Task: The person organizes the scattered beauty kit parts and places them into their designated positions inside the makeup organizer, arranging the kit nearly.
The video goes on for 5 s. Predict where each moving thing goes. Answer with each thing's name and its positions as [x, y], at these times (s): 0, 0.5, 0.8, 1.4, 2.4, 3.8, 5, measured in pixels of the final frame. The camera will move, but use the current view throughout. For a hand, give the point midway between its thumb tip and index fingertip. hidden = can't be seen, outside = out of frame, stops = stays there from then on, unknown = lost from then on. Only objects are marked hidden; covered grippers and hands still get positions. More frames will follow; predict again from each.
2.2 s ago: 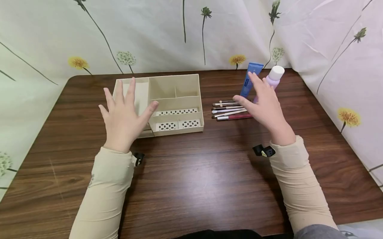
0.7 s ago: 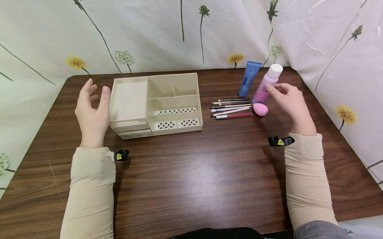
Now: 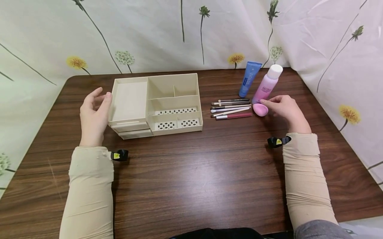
pink makeup sponge: [260, 110] [260, 110] [259, 110] [259, 110] [257, 107] [244, 96] [222, 104]
left hand: [99, 90] [103, 92] [104, 93] stops
right hand: [255, 103] [253, 107] [252, 108] [250, 108] [249, 104] [237, 94] [217, 103]

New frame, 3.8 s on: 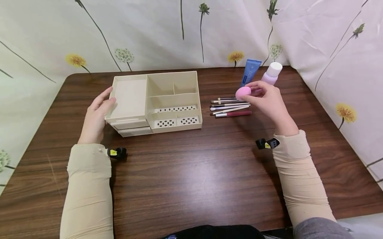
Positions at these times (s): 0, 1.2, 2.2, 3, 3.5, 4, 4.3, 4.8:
pink makeup sponge: [243, 94] [222, 102] [196, 110] [178, 114] [172, 116] [168, 119] stops
right hand: [237, 92] [216, 101] [190, 109] [172, 114] [166, 115] [162, 117] stops

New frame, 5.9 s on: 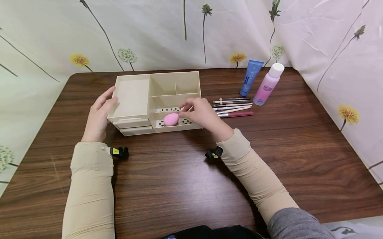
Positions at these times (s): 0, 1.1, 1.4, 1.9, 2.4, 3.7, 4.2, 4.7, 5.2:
right hand: [171, 111] [186, 105] [193, 105] [204, 106] [213, 107] [221, 114] stops

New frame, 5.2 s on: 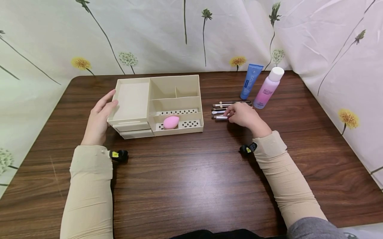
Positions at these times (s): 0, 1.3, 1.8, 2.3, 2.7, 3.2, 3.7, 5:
red-handled makeup brush: [227, 118] [228, 108] [222, 106] [218, 106] [208, 105] [197, 106] [186, 106] [173, 107]
right hand: [220, 118] [215, 109] [210, 106] [204, 106] [196, 105] [185, 106] [175, 105] [164, 107]

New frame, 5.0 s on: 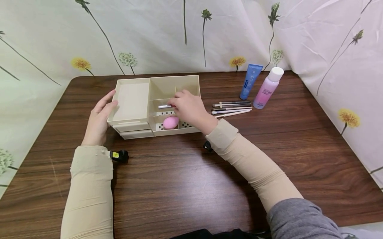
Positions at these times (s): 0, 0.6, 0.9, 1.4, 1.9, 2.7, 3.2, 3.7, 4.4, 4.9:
red-handled makeup brush: [173, 106] [175, 107] [175, 107] [181, 111] stops
right hand: [164, 107] [164, 108] [165, 109] [167, 108] [166, 108] [183, 92] [203, 78] [221, 69] [240, 69] [239, 72]

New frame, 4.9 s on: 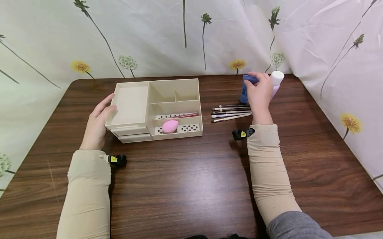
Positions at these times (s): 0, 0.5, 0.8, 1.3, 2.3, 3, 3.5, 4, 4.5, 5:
blue cosmetic tube: [246, 88] [242, 89] [236, 85] [217, 82] [178, 87] [174, 93] [173, 94] [167, 93] [165, 91] [163, 93]
right hand: [239, 75] [237, 77] [231, 72] [216, 68] [187, 82] [179, 87] [178, 88] [172, 85] [164, 78] [160, 80]

